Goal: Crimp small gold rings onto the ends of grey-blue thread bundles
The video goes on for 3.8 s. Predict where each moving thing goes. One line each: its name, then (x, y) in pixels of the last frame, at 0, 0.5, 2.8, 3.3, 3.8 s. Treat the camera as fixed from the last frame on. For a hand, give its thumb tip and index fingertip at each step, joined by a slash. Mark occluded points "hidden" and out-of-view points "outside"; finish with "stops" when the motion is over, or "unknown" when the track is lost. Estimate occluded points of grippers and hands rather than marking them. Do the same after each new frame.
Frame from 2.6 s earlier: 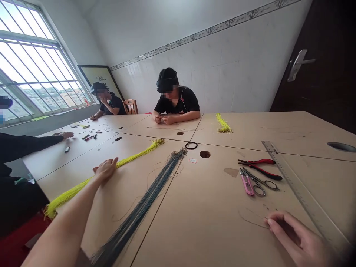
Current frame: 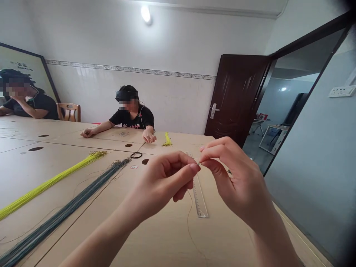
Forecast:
thin thread with small gold hook: (198, 162) (195, 159) (186, 151) (201, 167) (184, 148)
clear plastic ruler: (198, 187) (198, 187) hidden hidden (186, 155)
left hand: (199, 163)/(195, 179) (190, 164)/(192, 176) (183, 157)/(184, 170) (199, 168)/(198, 181) (181, 147)/(185, 153)
right hand: (206, 160)/(201, 166) (206, 161)/(202, 158) unknown

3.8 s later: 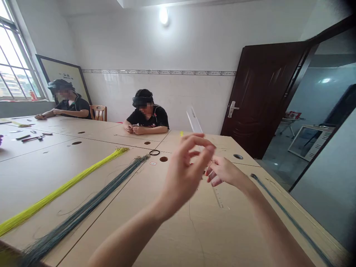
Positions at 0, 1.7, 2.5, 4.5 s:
thin thread with small gold hook: (214, 147) hidden (230, 166) (234, 155)
clear plastic ruler: (205, 154) outside hidden (342, 75)
right hand: (201, 162)/(201, 165) (271, 156)/(277, 152) (307, 181)/(314, 179) (237, 155)/(237, 168)

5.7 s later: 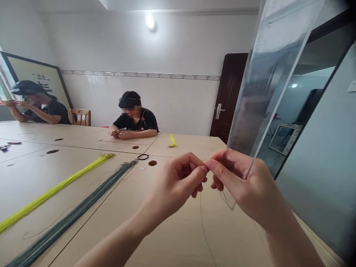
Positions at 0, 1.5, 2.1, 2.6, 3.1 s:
thin thread with small gold hook: (205, 165) (200, 163) (201, 167) (206, 178) (205, 178)
clear plastic ruler: (270, 85) (305, 186) hidden (300, 194) hidden
left hand: (209, 165)/(205, 179) (199, 165)/(199, 182) (199, 171)/(209, 185) (205, 181)/(219, 199) (207, 182)/(220, 200)
right hand: (206, 161)/(206, 173) (296, 156)/(263, 184) (257, 180)/(264, 192) (266, 185)/(270, 200) (269, 185)/(273, 202)

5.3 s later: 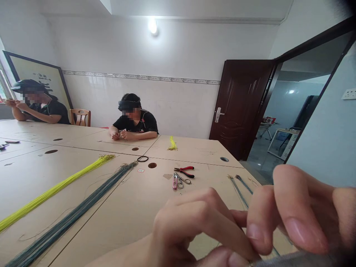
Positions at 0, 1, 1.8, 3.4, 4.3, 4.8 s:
thin thread with small gold hook: hidden (212, 193) (211, 193) (211, 195) (154, 151) (188, 165)
clear plastic ruler: (300, 260) (305, 213) (303, 213) hidden (205, 183) (207, 188)

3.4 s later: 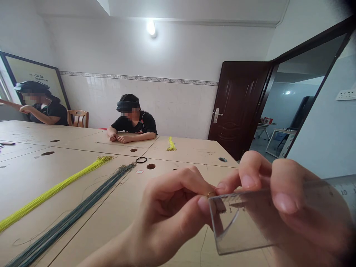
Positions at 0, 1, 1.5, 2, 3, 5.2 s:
thin thread with small gold hook: (210, 194) (153, 151) (187, 165) (208, 173) (214, 178) hidden
clear plastic ruler: (300, 211) (204, 183) (205, 186) (205, 190) stops
metal scissors: (181, 179) (181, 179) (181, 179) hidden hidden (180, 189)
left hand: (210, 197)/(223, 219) (165, 149)/(160, 165) (139, 145)/(130, 166) (205, 178)/(208, 186) (215, 179)/(215, 191) unknown

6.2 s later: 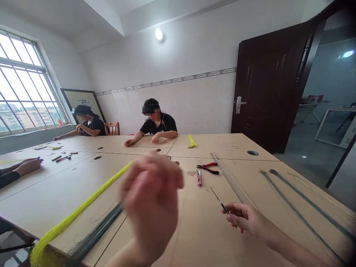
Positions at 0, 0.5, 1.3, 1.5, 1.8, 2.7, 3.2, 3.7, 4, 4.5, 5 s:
metal scissors: (222, 205) (233, 212) (235, 232) (235, 232) (235, 232) (237, 231) (238, 230) stops
left hand: (180, 168)/(177, 190) (215, 199)/(217, 204) (219, 204)/(220, 208) stops
right hand: (225, 213)/(221, 215) (233, 218)/(233, 227) (233, 251)/(245, 247) (234, 248)/(244, 246) (236, 247)/(246, 249) (240, 244)/(251, 247) (241, 244)/(250, 246) (243, 248)/(252, 247) (242, 244)/(250, 245) (243, 246)/(254, 249) (242, 242)/(254, 246)

